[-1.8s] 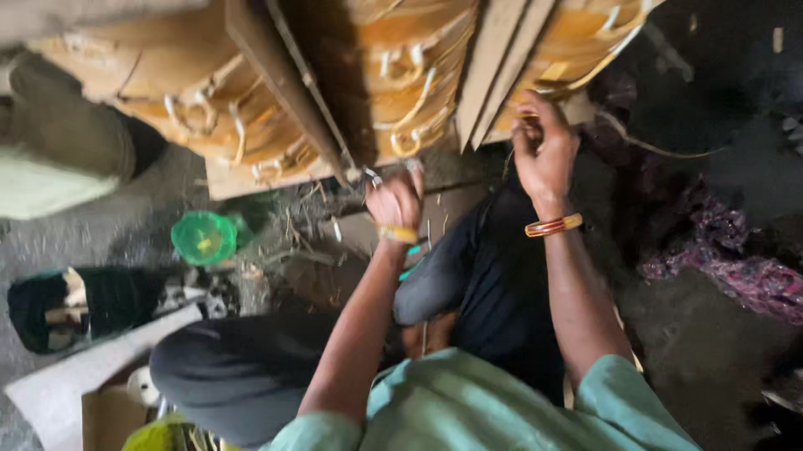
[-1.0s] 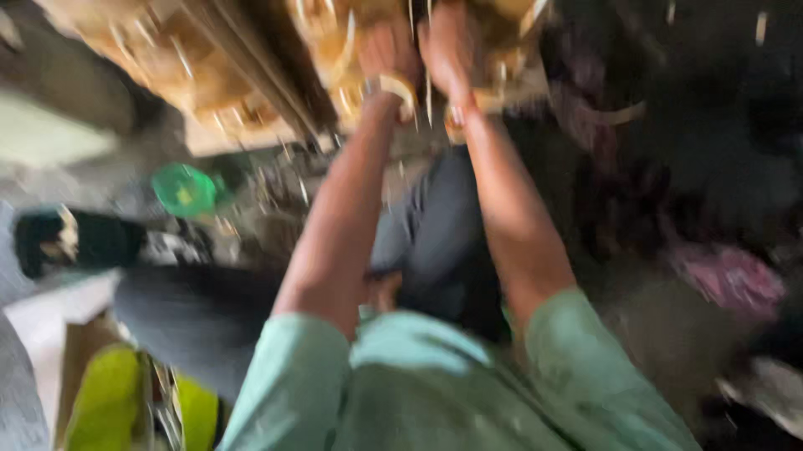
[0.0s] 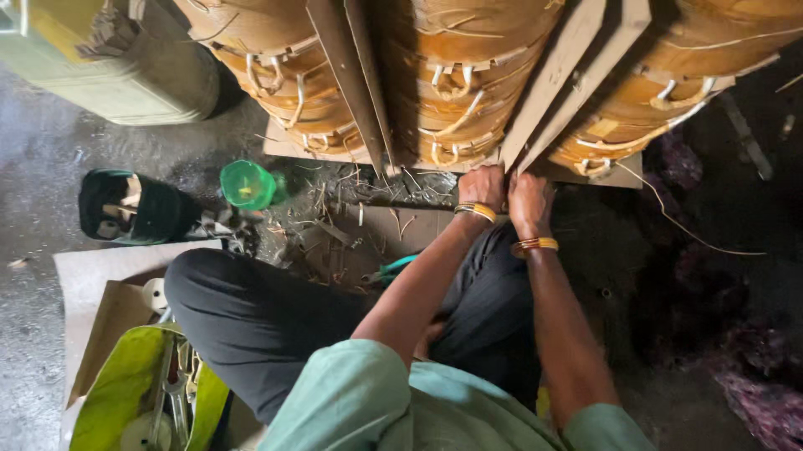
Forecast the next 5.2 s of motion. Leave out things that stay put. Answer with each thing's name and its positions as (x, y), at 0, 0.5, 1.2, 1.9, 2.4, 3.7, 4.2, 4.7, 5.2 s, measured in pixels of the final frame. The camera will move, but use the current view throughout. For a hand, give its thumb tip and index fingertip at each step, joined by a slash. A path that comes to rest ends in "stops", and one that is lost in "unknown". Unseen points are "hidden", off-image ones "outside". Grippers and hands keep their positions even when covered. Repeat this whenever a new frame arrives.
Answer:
green-handled pliers: hidden hidden hidden hidden hidden hidden (501, 380) (529, 353) (563, 322)
brown pressboard sheet: (552, 78) (523, 80) stops
brown pressboard sheet: (590, 81) (553, 90) stops
left hand: (514, 165)/(504, 167) (325, 239)/(334, 236) (122, 430)/(114, 420) (170, 416)/(158, 395) (100, 417)/(92, 400) (141, 400)/(127, 388) unknown
right hand: (503, 156)/(513, 172) (419, 249)/(415, 232) (398, 268)/(389, 250) (384, 263)/(374, 253) (404, 260)/(394, 248) (556, 284)/(551, 265) (500, 413)/(518, 404) (534, 352)/(558, 343) (555, 308)/(556, 287)

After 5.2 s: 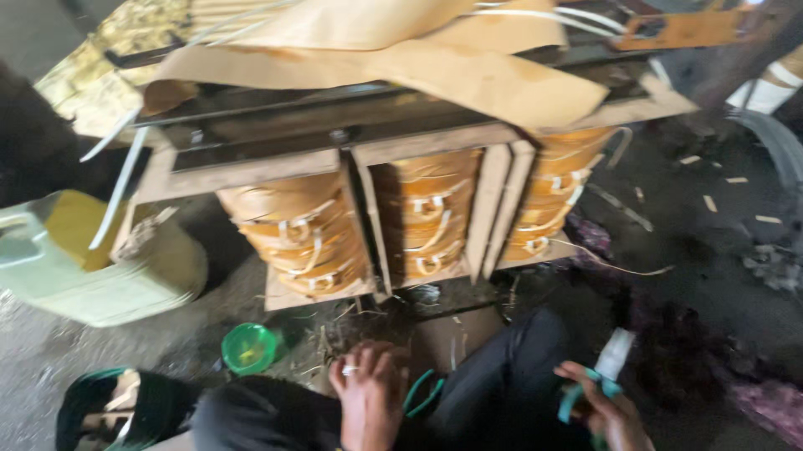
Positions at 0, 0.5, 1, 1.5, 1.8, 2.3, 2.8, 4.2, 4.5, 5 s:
green-handled pliers: (595, 380) (396, 327) (391, 301) (400, 302) (404, 302) (412, 303) (436, 319) (438, 333) hidden hidden
left hand: (401, 373)/(398, 351) (353, 358)/(346, 347) (376, 292)/(358, 289) (390, 277)/(377, 276) (396, 271)/(382, 271) (422, 295)/(390, 289) (429, 286)/(400, 282) (429, 277)/(421, 267) (449, 252)/(441, 244) (445, 252)/(445, 235)
right hand: (584, 367)/(573, 352) (391, 329)/(374, 332) (380, 290)/(367, 297) (378, 269)/(349, 276) (378, 272)/(355, 273) (416, 314)/(404, 312) (425, 303)/(417, 302) (423, 339)/(423, 326) (433, 340)/(429, 319) (433, 344)/(429, 327)

